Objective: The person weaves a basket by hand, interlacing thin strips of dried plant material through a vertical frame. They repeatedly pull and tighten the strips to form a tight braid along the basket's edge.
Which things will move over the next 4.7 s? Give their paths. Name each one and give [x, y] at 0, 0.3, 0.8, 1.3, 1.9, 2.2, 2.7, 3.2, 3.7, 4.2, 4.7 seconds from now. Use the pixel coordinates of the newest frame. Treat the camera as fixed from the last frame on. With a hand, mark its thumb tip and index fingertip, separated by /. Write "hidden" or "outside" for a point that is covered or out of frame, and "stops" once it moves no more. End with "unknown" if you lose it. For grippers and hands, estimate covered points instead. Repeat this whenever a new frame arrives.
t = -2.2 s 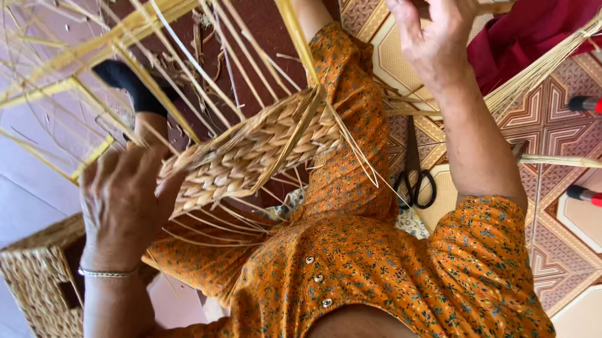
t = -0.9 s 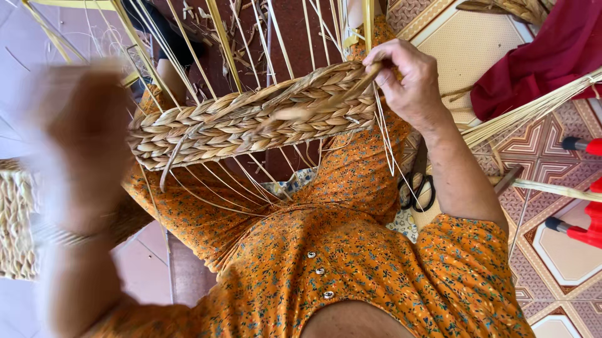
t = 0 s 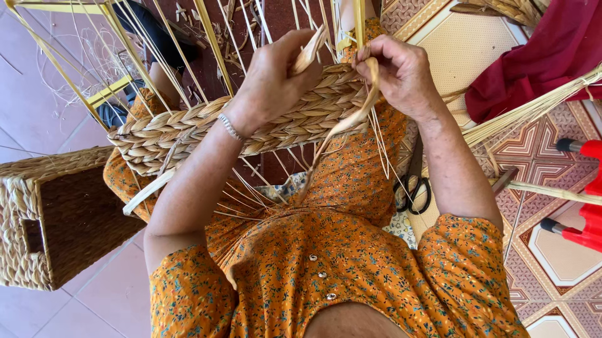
partly woven basket on a yellow frame: [230, 120] [228, 120] [226, 124] [235, 119] [233, 121] [281, 110] [235, 117] [238, 121] [228, 121] [235, 123] [233, 124]
long pale dried plant strip: [155, 186] [161, 185] [164, 203] [207, 169] [206, 183] [178, 146] [208, 130] [208, 131] [219, 113] [204, 148] [194, 177]
left hand: [316, 68]/[312, 40] [331, 65]/[328, 58] [304, 77]/[307, 49] [311, 100]/[314, 69] [327, 106]/[323, 89] [272, 79]/[261, 49] [336, 79]/[331, 67] [338, 82]/[335, 77] [287, 107]/[290, 98] [309, 81]/[316, 64] [280, 72]/[313, 91]
right hand: [358, 67]/[359, 62] [352, 61]/[356, 44] [344, 64]/[338, 61] [351, 58]/[342, 51] [341, 55]/[334, 63] [339, 61]/[342, 59] [351, 81]/[359, 74] [353, 58]/[357, 55] [336, 58]/[326, 54] [340, 67]/[345, 61] [337, 63]/[337, 59]

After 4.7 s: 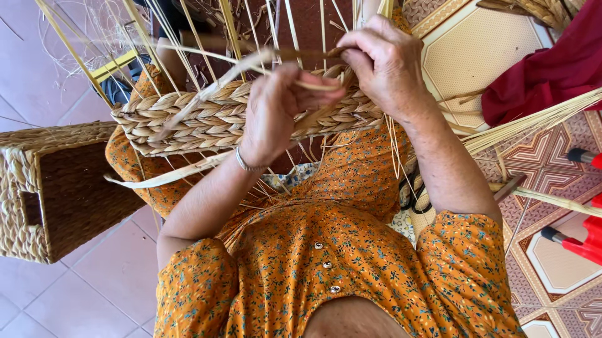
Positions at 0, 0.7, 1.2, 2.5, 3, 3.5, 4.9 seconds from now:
partly woven basket on a yellow frame: [235, 115] [212, 114] [205, 115] [267, 106] [281, 94] [252, 106] [266, 105]
long pale dried plant strip: [193, 169] [172, 177] [189, 154] [141, 108] [196, 113] [231, 69] [171, 139]
left hand: [284, 60]/[320, 81] [268, 94]/[275, 88] [284, 88]/[279, 82] [274, 85]/[253, 41] [303, 114]/[275, 93] [228, 60]/[206, 67] [266, 76]/[258, 64]
right hand: [345, 51]/[346, 47] [333, 44]/[342, 50] [335, 55]/[324, 48] [322, 69]/[325, 64] [327, 33]/[335, 8] [311, 70]/[315, 55] [304, 60]/[313, 61]

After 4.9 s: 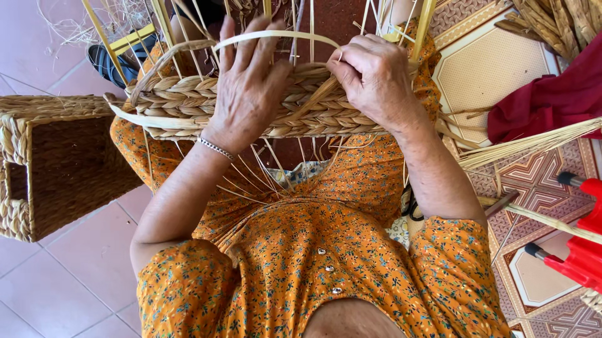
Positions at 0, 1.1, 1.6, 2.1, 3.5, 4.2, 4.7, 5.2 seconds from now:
partly woven basket on a yellow frame: [287, 101] [274, 101] [276, 96] [285, 99] [291, 99] [301, 106] [289, 99] [298, 105]
long pale dried plant strip: [188, 122] [179, 122] [259, 114] [188, 99] [150, 81] [220, 102] [176, 104] [199, 99]
left hand: [291, 72]/[287, 59] [247, 89]/[257, 82] [180, 74]/[147, 59] [265, 92]/[264, 80] [279, 73]/[266, 67] [308, 133]/[291, 94] [280, 77]/[269, 71] [327, 27]/[322, 15]
right hand: [332, 62]/[341, 64] [347, 73]/[353, 58] [344, 36]/[356, 19] [347, 89]/[342, 61] [334, 55]/[343, 60] [341, 31]/[371, 6] [332, 89]/[327, 61] [341, 63]/[339, 57]

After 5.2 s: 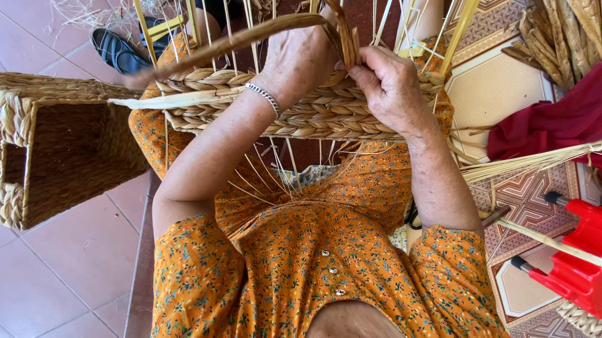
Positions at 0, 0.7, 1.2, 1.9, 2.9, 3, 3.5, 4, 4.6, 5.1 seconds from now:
partly woven basket on a yellow frame: [306, 108] [300, 106] [299, 101] [323, 114] [306, 109] [306, 106] [315, 103] [323, 102] [317, 101] [304, 101]
long pale dried plant strip: [207, 97] [202, 110] [280, 100] [187, 29] [291, 22] [290, 22] [252, 24] [264, 28] [259, 34] [253, 24]
left hand: [338, 32]/[333, 20] [292, 72]/[286, 56] [275, 88]/[268, 66] [326, 80]/[344, 63] [264, 53]/[266, 58] [261, 51]/[261, 57] [200, 53]/[214, 65] [208, 70]/[207, 67] [206, 77]/[203, 71] [125, 44]/[150, 57]
right hand: [351, 68]/[349, 62] [327, 67]/[333, 72] [329, 50]/[343, 40] [344, 49]/[351, 39] [333, 68]/[326, 55] [330, 69]/[322, 56] [459, 77]/[466, 66] [444, 81]/[435, 82] [440, 81]/[432, 87] [448, 89]/[437, 95]

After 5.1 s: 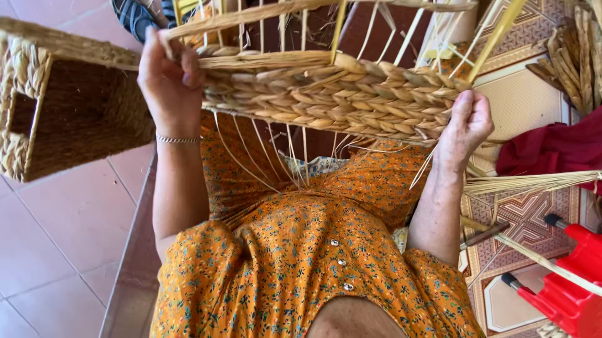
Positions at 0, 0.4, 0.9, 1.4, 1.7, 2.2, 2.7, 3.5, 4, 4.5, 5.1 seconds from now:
partly woven basket on a yellow frame: [320, 94] [316, 95] [319, 97] [324, 89] [331, 90] stops
long pale dried plant strip: [273, 11] [286, 25] [300, 37] [204, 36] [262, 34] [227, 63] [200, 115] [271, 121] [277, 120] [268, 60] outside
left hand: [143, 26]/[167, 41] [160, 32]/[174, 64] [207, 77]/[187, 97] [82, 30]/[99, 27] [164, 26]/[149, 11] [312, 57]/[319, 43] [307, 9]/[311, 24] [287, 55]/[287, 46] [280, 49]/[259, 43] [256, 70]/[258, 61] outside
right hand: [470, 90]/[458, 95] [468, 94]/[458, 98] [444, 71]/[448, 64] [359, 57]/[362, 42] [340, 80]/[340, 56] [350, 44]/[358, 32] [342, 47]/[342, 37] [333, 36]/[338, 34] [338, 27]/[345, 24] [329, 39]/[322, 27] [334, 40]/[335, 33]

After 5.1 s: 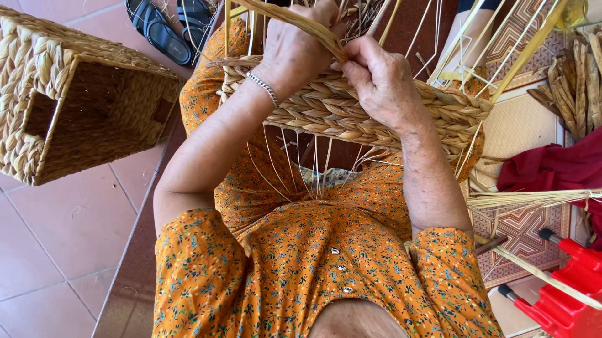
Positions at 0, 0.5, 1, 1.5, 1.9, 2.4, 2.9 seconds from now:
long pale dried plant strip: [282, 14] [224, 40] [176, 32] [198, 45] [215, 54] [210, 64] [191, 53]
left hand: [342, 24]/[325, 18] [290, 45]/[318, 54] [264, 72]/[256, 72] unknown
right hand: [343, 60]/[345, 54] [340, 53]/[342, 54] [344, 49]/[349, 56] [353, 54]/[368, 35] [330, 69]/[327, 59] [334, 62]/[336, 58] [329, 58]/[329, 55]

